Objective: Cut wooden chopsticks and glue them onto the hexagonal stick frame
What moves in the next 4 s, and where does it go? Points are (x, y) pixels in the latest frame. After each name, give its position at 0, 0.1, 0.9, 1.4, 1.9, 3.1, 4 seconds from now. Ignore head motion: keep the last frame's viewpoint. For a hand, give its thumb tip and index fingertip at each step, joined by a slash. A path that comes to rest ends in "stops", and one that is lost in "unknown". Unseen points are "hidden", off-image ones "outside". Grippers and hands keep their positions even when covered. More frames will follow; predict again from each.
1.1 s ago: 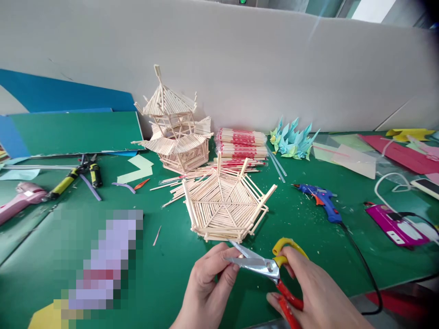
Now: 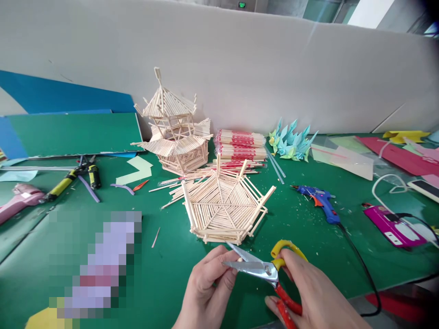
scissors with red and yellow handles: (272, 271) (272, 271) (273, 279) (272, 276) (268, 271) (274, 263) (274, 274)
left hand: (235, 268)/(248, 270) (235, 268)/(248, 271) (231, 272)/(245, 267) (232, 266)/(244, 268) (230, 265)/(243, 256) (235, 258)/(242, 269) (239, 277)/(252, 286)
right hand: (277, 292)/(281, 271) (277, 293)/(281, 271) (288, 309)/(278, 281) (279, 293)/(277, 274) (275, 293)/(275, 274) (274, 282)/(280, 265) (282, 291)/(278, 271)

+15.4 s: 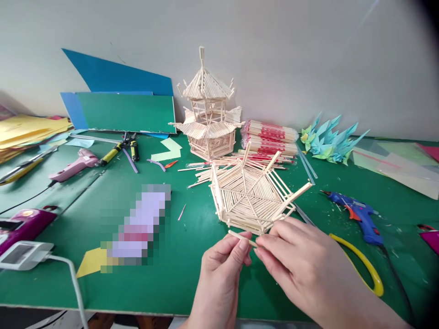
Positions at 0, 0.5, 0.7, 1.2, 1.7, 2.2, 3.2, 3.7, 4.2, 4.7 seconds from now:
wooden chopstick piece: (254, 244) (245, 224) (243, 208) (242, 204) (239, 215) (241, 220) (241, 216) (241, 215) (245, 211) (253, 216)
left hand: (252, 240)/(256, 240) (222, 241)/(222, 234) (208, 225)/(207, 232) (221, 221)/(219, 198) (223, 217)/(230, 209) (222, 216)/(233, 213) (227, 217)/(234, 212) (231, 217)/(238, 208) (239, 210)/(239, 222) (238, 211)/(243, 218)
right hand: (263, 245)/(261, 255) (254, 229)/(253, 240) (252, 212)/(255, 218) (248, 206)/(250, 214) (248, 215)/(248, 226) (255, 222)/(265, 235) (251, 215)/(265, 227) (250, 216)/(260, 227) (256, 206)/(267, 220) (280, 228)/(272, 214)

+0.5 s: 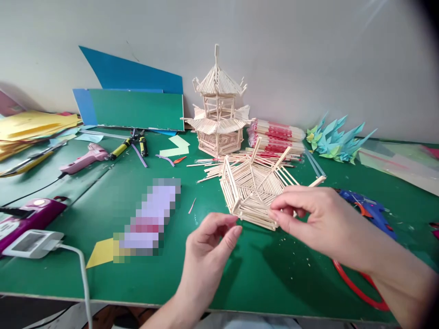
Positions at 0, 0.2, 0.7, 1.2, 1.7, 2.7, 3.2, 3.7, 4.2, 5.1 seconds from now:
wooden chopstick piece: (264, 210) (262, 195) (260, 192) (256, 202) (258, 208) (257, 204) (257, 204) (263, 198) (269, 205) (268, 204)
left hand: (241, 227)/(239, 221) (226, 211)/(226, 217) (237, 210)/(235, 187) (239, 206)/(246, 198) (239, 204)/(249, 201) (243, 205)/(250, 201) (248, 205)/(254, 196) (257, 198)/(256, 210) (255, 199)/(259, 207) (254, 196)/(261, 206)
right hand: (274, 215)/(272, 226) (272, 197)/(274, 204) (266, 193)/(267, 201) (266, 203)/(266, 213) (273, 210)/(284, 221) (268, 204)/(283, 214) (267, 205)/(278, 215) (274, 193)/(286, 207) (295, 218)/(287, 205) (286, 213)/(282, 213)

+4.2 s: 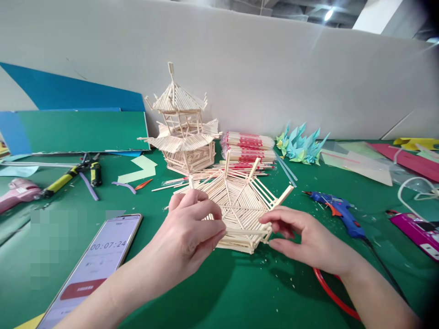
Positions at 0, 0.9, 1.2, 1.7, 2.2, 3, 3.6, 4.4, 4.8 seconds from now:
wooden chopstick piece: (239, 232) (239, 231) (240, 231) (240, 231) (240, 231) (264, 228) (265, 227) (265, 228) (255, 234)
left hand: (221, 230)/(228, 238) (220, 227)/(229, 237) (219, 227)/(229, 238) (218, 229)/(227, 237) (232, 231)/(237, 232) (260, 231)/(255, 246) (258, 233)/(255, 243) (256, 229)/(251, 244) (250, 247)/(253, 240)
right hand: (270, 241)/(260, 226) (261, 237)/(257, 237) (260, 236)/(258, 238) (259, 238)/(259, 239) (259, 235)/(257, 235) (260, 235)/(257, 236) (261, 234)/(258, 236) (259, 235)/(255, 230) (259, 241)/(256, 224)

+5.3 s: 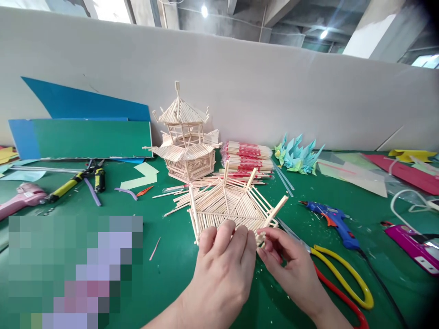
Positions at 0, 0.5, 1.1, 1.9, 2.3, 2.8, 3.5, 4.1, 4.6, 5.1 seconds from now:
left hand: (251, 249)/(255, 240) (249, 243)/(257, 241) (248, 247)/(253, 235) (197, 246)/(201, 231) (199, 243)/(203, 230) (201, 244)/(202, 230) (206, 246)/(206, 234) (198, 260)/(188, 237) (201, 258)/(198, 239) (203, 248)/(207, 236)
right hand: (260, 249)/(257, 237) (260, 244)/(254, 241) (260, 246)/(254, 239) (259, 245)/(257, 240) (261, 245)/(256, 235) (261, 244)/(256, 235) (262, 246)/(260, 243) (278, 262)/(283, 249) (288, 283)/(291, 319) (284, 271)/(285, 267)

